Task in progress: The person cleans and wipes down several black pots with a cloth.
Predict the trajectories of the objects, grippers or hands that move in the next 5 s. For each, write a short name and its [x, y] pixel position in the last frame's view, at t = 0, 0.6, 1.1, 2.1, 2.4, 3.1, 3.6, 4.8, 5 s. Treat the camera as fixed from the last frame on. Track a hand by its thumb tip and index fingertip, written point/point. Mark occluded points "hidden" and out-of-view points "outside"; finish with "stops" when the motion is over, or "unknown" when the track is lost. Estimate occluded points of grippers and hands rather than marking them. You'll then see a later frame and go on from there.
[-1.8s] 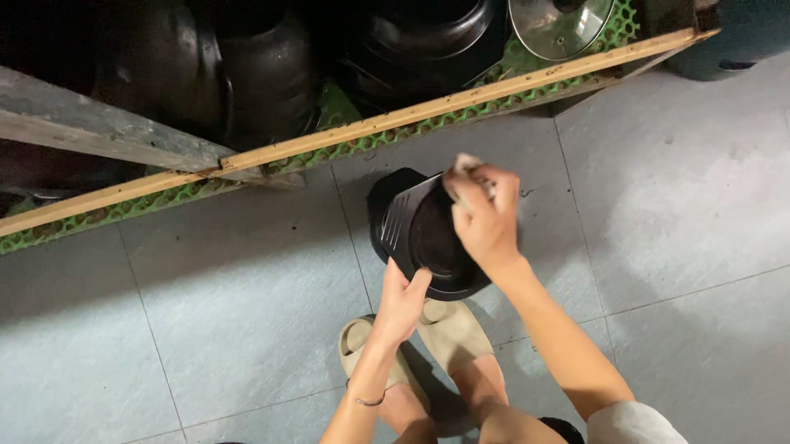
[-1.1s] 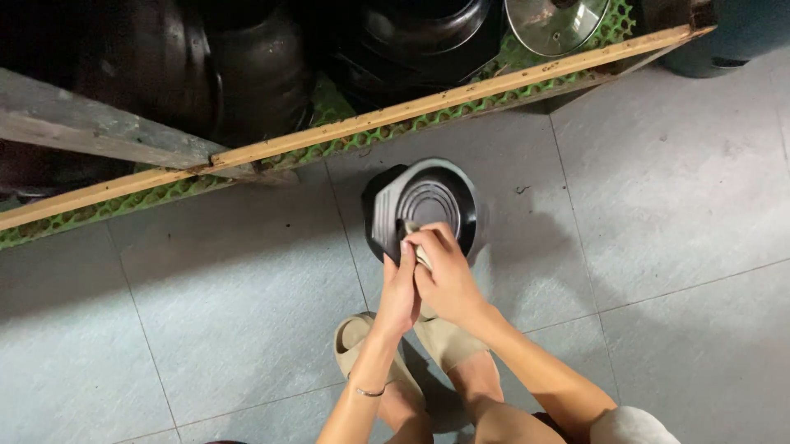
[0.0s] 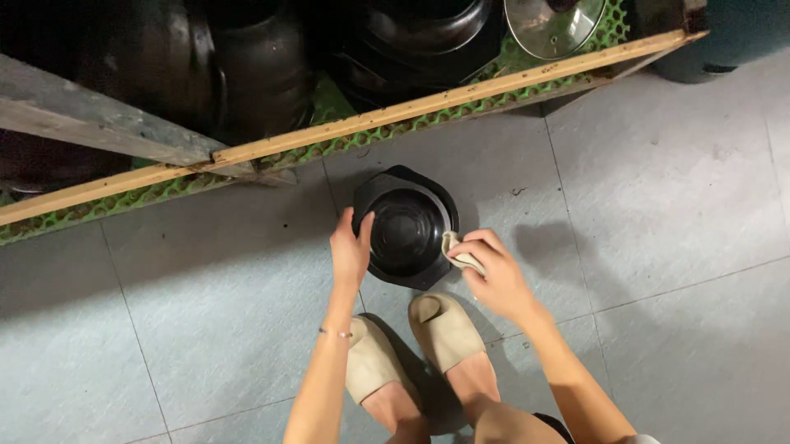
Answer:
beige cloth: [459, 252] [562, 43] outside outside [479, 145] [416, 215] [367, 238] [412, 197] [431, 196]
shallow black pot: [405, 229] [339, 243] stops
shallow black pot: [422, 25] [422, 25] [422, 25] [371, 184] [430, 197] [439, 209] [427, 207] [452, 238] [423, 230]
left hand: [367, 214]/[355, 213] [366, 81]/[350, 45] [441, 45]/[474, 23] [354, 269]/[338, 239] [423, 280]/[409, 235] [431, 294]/[391, 220] [417, 289]/[398, 234] [413, 281]/[397, 239] [392, 276]/[374, 236]
right hand: [468, 269]/[452, 254] [581, 31]/outside [534, 13]/[520, 0] [589, 21]/outside [486, 167]/[482, 134] [432, 239]/[408, 235] [405, 259]/[376, 248] [423, 225]/[405, 222] [451, 229]/[429, 222]

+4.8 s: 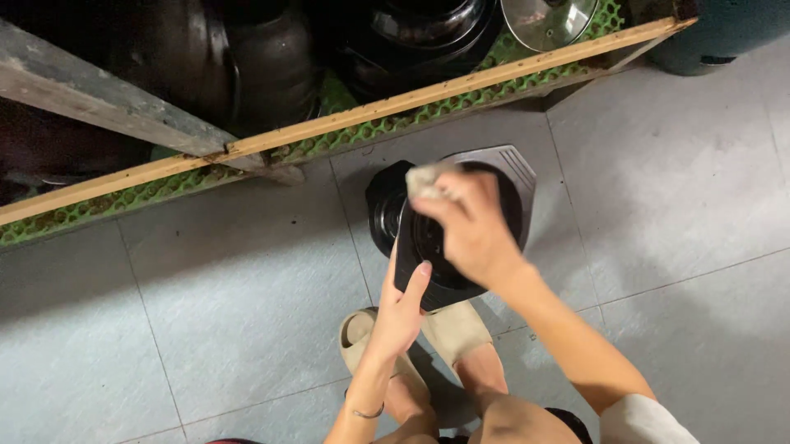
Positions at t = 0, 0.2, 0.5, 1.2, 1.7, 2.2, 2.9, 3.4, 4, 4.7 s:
beige cloth: [427, 183] [443, 185] [532, 172] [463, 236] [418, 252] [465, 165] [479, 170] [471, 252] [490, 250] [519, 4]
shallow black pot: [463, 226] [435, 218] [451, 230] [441, 222] [447, 212] [425, 226] [429, 227] [392, 210] [408, 221] [387, 239]
left hand: [426, 266]/[410, 227] [405, 261]/[388, 223] [413, 286]/[431, 241] [376, 246]/[402, 231] [392, 260]/[407, 226] [383, 269]/[392, 236] [389, 262]/[393, 239] [373, 252]/[366, 225] [450, 278]/[441, 237] [364, 60]/[348, 88]
right hand: [436, 210]/[420, 206] [462, 217]/[441, 209] [551, 169]/[550, 156] [469, 258]/[466, 257] [422, 289]/[405, 276] [458, 179]/[458, 169] [475, 169]/[474, 163] [463, 241]/[462, 240] [493, 234]/[491, 229] outside

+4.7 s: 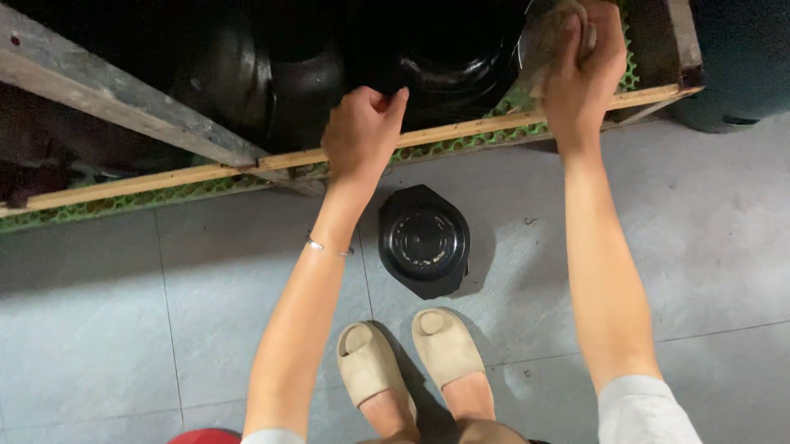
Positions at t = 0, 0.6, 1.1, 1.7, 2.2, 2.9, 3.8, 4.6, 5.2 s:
beige cloth: [552, 49] [540, 54] [555, 58] [384, 258] [519, 192] [414, 277] [501, 240] [561, 247] [490, 189]
shallow black pot: [451, 47] [443, 51] [398, 187] [369, 235] [427, 241] [424, 231] [425, 238] [477, 234] [467, 234]
left hand: [405, 89]/[388, 113] [375, 68]/[369, 81] [340, 215]/[358, 199] [367, 271]/[377, 248] [385, 265]/[411, 250] [377, 279]/[418, 268] [387, 281]/[399, 272] [408, 278]/[423, 245] [426, 276]/[430, 246]
right hand: [580, 15]/[572, 5] [565, 23]/[556, 16] [571, 44]/[571, 31] [402, 296]/[382, 279] [524, 216]/[512, 202] [430, 306]/[401, 294] [503, 252]/[495, 243] [544, 232]/[563, 211] [482, 212]/[482, 203]

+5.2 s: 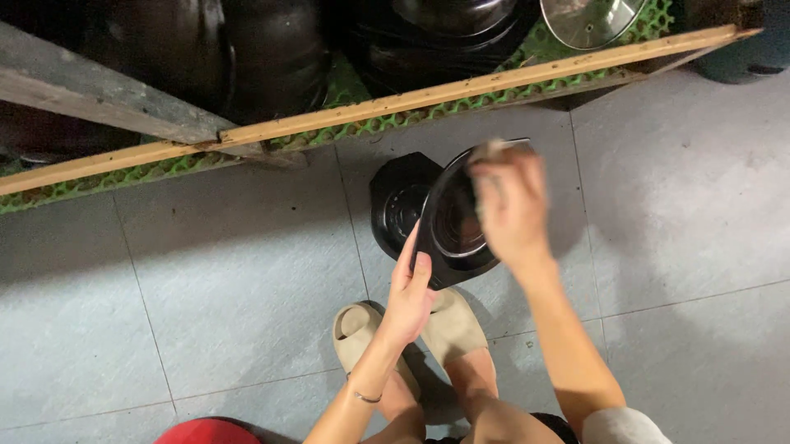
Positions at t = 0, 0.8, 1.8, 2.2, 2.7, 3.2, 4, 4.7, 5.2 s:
beige cloth: [491, 154] [450, 210] [543, 178] [482, 170] [514, 196] [535, 233] [524, 242] [536, 245] [533, 221]
shallow black pot: [472, 216] [447, 207] [462, 220] [491, 247] [466, 225] [439, 231] [432, 207] stops
left hand: [420, 252]/[424, 218] [397, 249]/[400, 216] [420, 260]/[400, 219] [454, 279]/[438, 230] [437, 276]/[462, 261] [395, 228]/[402, 206] [458, 178]/[482, 158] outside outside
right hand: [482, 180]/[483, 170] [452, 235]/[447, 227] [545, 188]/[543, 181] [480, 188]/[479, 185] [523, 204]/[519, 195] [539, 222]/[539, 213] [530, 230]/[526, 221] [543, 232]/[540, 225] [550, 207]/[544, 195]

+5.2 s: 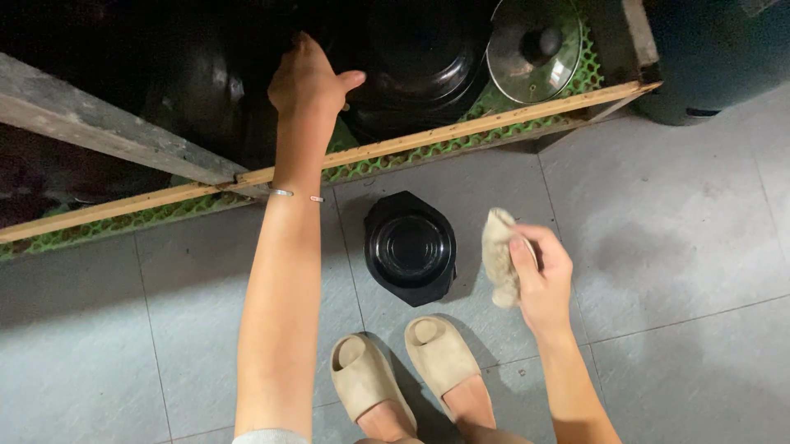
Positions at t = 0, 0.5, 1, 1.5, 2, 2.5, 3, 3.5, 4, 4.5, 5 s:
beige cloth: [501, 255] [471, 58] [486, 57] [538, 236] [511, 223] [378, 301] [396, 296] [481, 216] [444, 248] [412, 294] [460, 262]
shallow black pot: [413, 49] [397, 46] [399, 34] [433, 260] [437, 252] [394, 243] [430, 245] [437, 247] [424, 253] [415, 251] [426, 280]
left hand: [357, 74]/[310, 34] [344, 65]/[324, 69] [318, 39]/[308, 46] [371, 264]/[346, 223] [402, 283]/[398, 252] [320, 296]/[356, 254] [367, 282]/[378, 265] [377, 280]/[387, 264] [366, 284]/[374, 272] [362, 282]/[368, 270] [389, 291]/[401, 279]
right hand: [514, 242]/[510, 232] [480, 23]/[480, 13] [498, 17]/outside [518, 234]/[508, 224] [509, 211]/[530, 188] [404, 317]/[387, 320] [406, 317]/[393, 314] [482, 232]/[472, 226] [449, 270]/[438, 271] [421, 306]/[415, 302] [454, 308]/[452, 260]

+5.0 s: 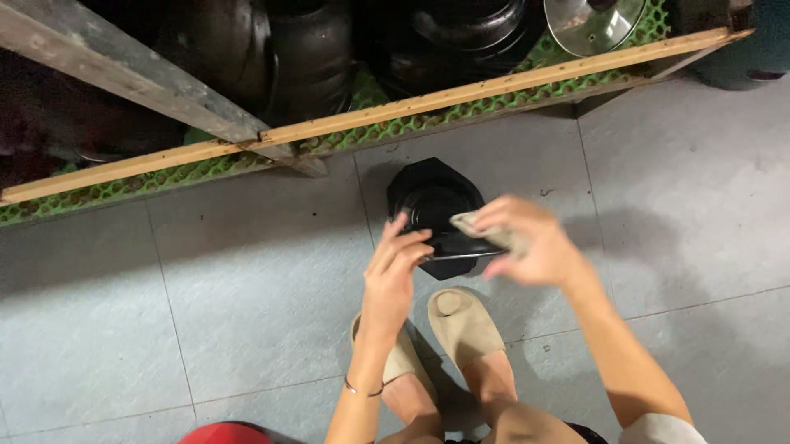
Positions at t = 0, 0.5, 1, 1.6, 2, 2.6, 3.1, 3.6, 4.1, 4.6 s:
beige cloth: [489, 231] [448, 239] [438, 246] [493, 222] [427, 254] [435, 234] [484, 264] [512, 253] [541, 226] outside
shallow black pot: [457, 247] [416, 239] [460, 233] [424, 227] [431, 221] [458, 234] [393, 215] [438, 218] [440, 207] [440, 207]
left hand: [411, 260]/[426, 247] [361, 246]/[380, 218] [398, 263]/[434, 241] [358, 268]/[387, 238] [366, 265]/[396, 247] [399, 265]/[410, 261] [360, 259]/[359, 239] [464, 267]/[473, 231] [480, 227]/[474, 203] [403, 26]/[390, 49]
right hand: [480, 278]/[481, 228] [448, 259]/[446, 250] [434, 283]/[416, 268] [487, 214]/[491, 198] [428, 281]/[414, 269] [437, 267]/[420, 255] [474, 256]/[471, 245] [512, 241]/[513, 230] [551, 215]/[556, 204] outside

